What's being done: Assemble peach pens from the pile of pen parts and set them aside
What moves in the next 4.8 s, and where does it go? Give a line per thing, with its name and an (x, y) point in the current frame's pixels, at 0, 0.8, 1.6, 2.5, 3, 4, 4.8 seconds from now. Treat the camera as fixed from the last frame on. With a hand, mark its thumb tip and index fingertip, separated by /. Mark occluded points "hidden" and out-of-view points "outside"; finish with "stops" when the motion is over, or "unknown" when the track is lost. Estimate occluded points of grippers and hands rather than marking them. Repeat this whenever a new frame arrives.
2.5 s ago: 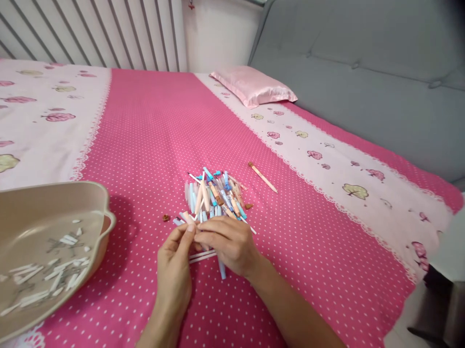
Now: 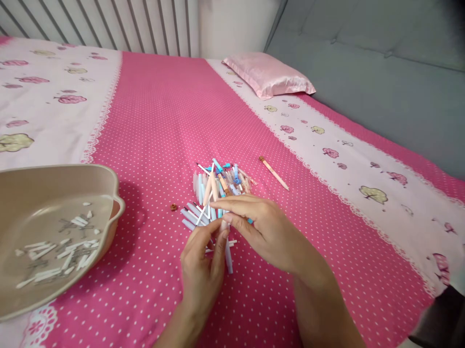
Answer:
peach pen lower barrel: (224, 226) (221, 224) (223, 225) (231, 229) (233, 230) stops
white pen refill: hidden (222, 206) (224, 207) (241, 215) hidden hidden hidden
peach pen upper barrel with brown end: hidden hidden hidden (265, 198) (252, 204) (242, 206) (236, 207)
left hand: (225, 235)/(228, 221) (227, 230)/(221, 222) (229, 231)/(223, 223) (233, 236)/(232, 227) (235, 238)/(234, 228) (238, 238)/(240, 227) (236, 237)/(239, 229)
right hand: (231, 212)/(210, 205) (259, 204)/(254, 201) (253, 209)/(252, 206) (255, 206)/(255, 200) (246, 212)/(245, 206) (240, 218)/(227, 199) (239, 219)/(221, 193)

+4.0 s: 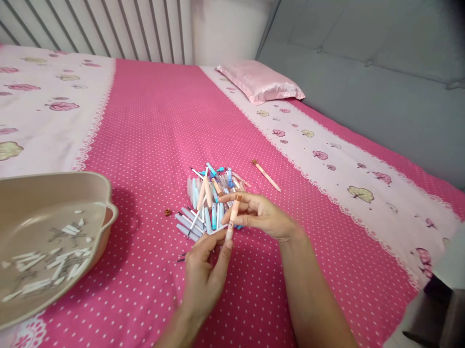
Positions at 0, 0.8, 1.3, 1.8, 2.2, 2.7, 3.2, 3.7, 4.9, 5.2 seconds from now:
peach pen lower barrel: (229, 235) (228, 236) (226, 235) (227, 237) (232, 243) (229, 246) (228, 244) (229, 238) (235, 242) (233, 241)
peach pen upper barrel with brown end: (235, 210) (229, 210) (225, 210) (222, 212) (226, 214) (218, 221) (219, 217) (226, 216) (237, 221) (234, 220)
small brown pen topper: hidden hidden hidden hidden hidden hidden (251, 202) (250, 202) (239, 203) (235, 203)
left hand: (231, 241)/(234, 230) (230, 240)/(232, 232) (228, 241)/(231, 233) (229, 241)/(232, 236) (233, 241)/(239, 254) (237, 243)/(232, 254) (237, 242)/(231, 248) (238, 244)/(234, 248) (239, 249)/(238, 249) (237, 248)/(235, 247)
right hand: (233, 221)/(220, 203) (231, 222)/(214, 197) (229, 220)/(213, 196) (223, 228)/(215, 202) (230, 227)/(213, 206) (224, 235)/(213, 216) (253, 190)/(251, 182) (249, 204)/(247, 201) (244, 205)/(238, 201) (245, 204)/(238, 193)

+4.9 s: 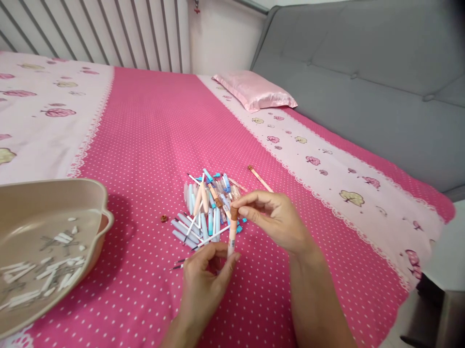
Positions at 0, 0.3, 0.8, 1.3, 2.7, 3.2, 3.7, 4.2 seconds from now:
peach pen lower barrel: (231, 247) (229, 246) (225, 243) (220, 245) (241, 226) (240, 225) (243, 223) (252, 223)
peach pen upper barrel with brown end: (233, 226) (230, 226) (224, 222) (216, 222) (244, 200) (243, 199) (246, 198) (258, 197)
small brown pen topper: (235, 209) (231, 208) (223, 207) (215, 204) (246, 187) (245, 184) (249, 186) (263, 184)
left hand: (235, 254)/(234, 255) (233, 254)/(231, 252) (230, 251)/(227, 249) (226, 249)/(220, 246) (223, 240)/(222, 240) (218, 239)/(219, 239) (217, 240)/(219, 243) (229, 248)/(229, 248)
right hand: (240, 210)/(233, 206) (240, 210)/(234, 199) (236, 218)/(232, 203) (228, 269)/(228, 259) (240, 243)/(240, 242) (239, 242)/(240, 239) (240, 243)/(241, 238) (250, 244)/(247, 236)

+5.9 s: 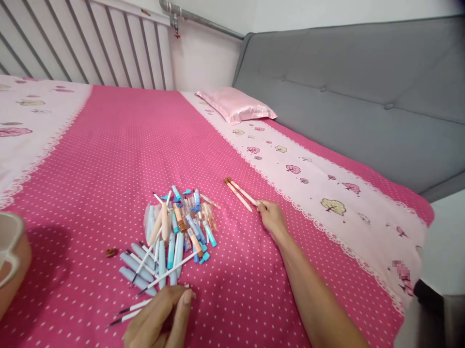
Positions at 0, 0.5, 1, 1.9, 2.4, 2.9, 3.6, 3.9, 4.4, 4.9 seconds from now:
peach pen lower barrel: (245, 203) (245, 203) (244, 202) (239, 195) (262, 192) (263, 194) (270, 211) stops
peach pen upper barrel with brown end: (233, 189) (233, 189) (232, 188) (232, 186) (254, 182) (256, 183) (258, 190) stops
small brown pen topper: (226, 181) (226, 181) (225, 180) (226, 180) (249, 176) (251, 177) (252, 183) stops
peach pen with brown topper: (243, 192) (243, 192) (242, 192) (239, 190) (261, 187) (263, 189) (266, 197) stops
right hand: (259, 203)/(253, 206) (257, 202)/(252, 201) (244, 204)/(249, 198) (240, 198)/(241, 194) (260, 193)/(263, 192) (262, 193)/(267, 189) (268, 219)/(278, 205) (252, 219)/(263, 202) (159, 237)/(155, 222) (184, 242)/(172, 245)

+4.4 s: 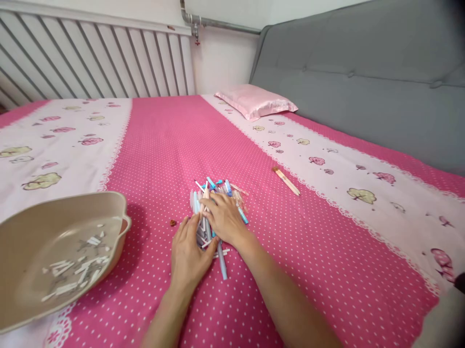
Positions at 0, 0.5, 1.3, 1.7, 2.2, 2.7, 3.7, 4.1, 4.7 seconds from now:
peach pen lower barrel: hidden (211, 212) (189, 212) (186, 219) (200, 227) (213, 228) (223, 228) (223, 231) (207, 224)
white pen refill: (219, 233) (219, 233) (219, 239) (217, 226) (255, 187) (266, 198) (249, 205) (243, 207) (204, 207)
left hand: (216, 235)/(202, 214) (224, 239)/(219, 226) (199, 230)/(194, 227) (200, 229)/(180, 221) (207, 234)/(200, 223) (210, 237)/(212, 225) (217, 240)/(219, 228) (223, 240)/(222, 227) (214, 235)/(207, 228)
right hand: (204, 211)/(199, 200) (223, 215)/(215, 216) (224, 238)/(222, 230) (231, 229)/(226, 227) (268, 195)/(265, 190) (271, 193)/(269, 191) (253, 201)/(256, 185) (247, 203)/(247, 188) (229, 219)/(236, 214)

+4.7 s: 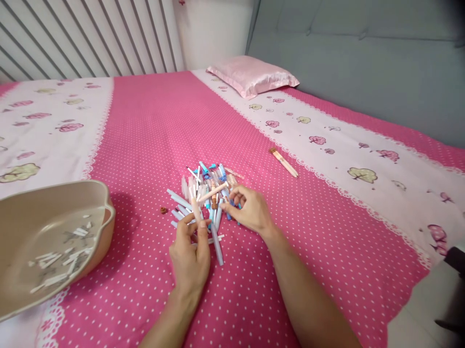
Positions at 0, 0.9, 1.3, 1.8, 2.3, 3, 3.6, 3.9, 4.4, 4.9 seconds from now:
peach pen lower barrel: (197, 212) (200, 216) (206, 216) (213, 217) (218, 217) stops
white pen refill: (192, 194) (196, 197) (212, 198) (224, 202) (229, 203) hidden hidden hidden hidden hidden
peach pen upper barrel with brown end: hidden (228, 188) (229, 189) (244, 187) (244, 188) (236, 194) (232, 194) stops
left hand: (204, 223)/(197, 215) (207, 225)/(202, 218) (208, 226)/(206, 218) (212, 228)/(211, 219) (215, 229)/(214, 219) (215, 229)/(216, 219) (216, 229)/(217, 220) (217, 229)/(219, 220) stops
right hand: (221, 205)/(228, 199) (230, 192)/(224, 188) (234, 193)/(235, 188) (255, 179)/(249, 179) (253, 181)/(247, 181) (240, 188)/(235, 180) (230, 200)/(226, 182) (230, 199)/(225, 183) (228, 203)/(225, 186) (228, 205)/(223, 185)

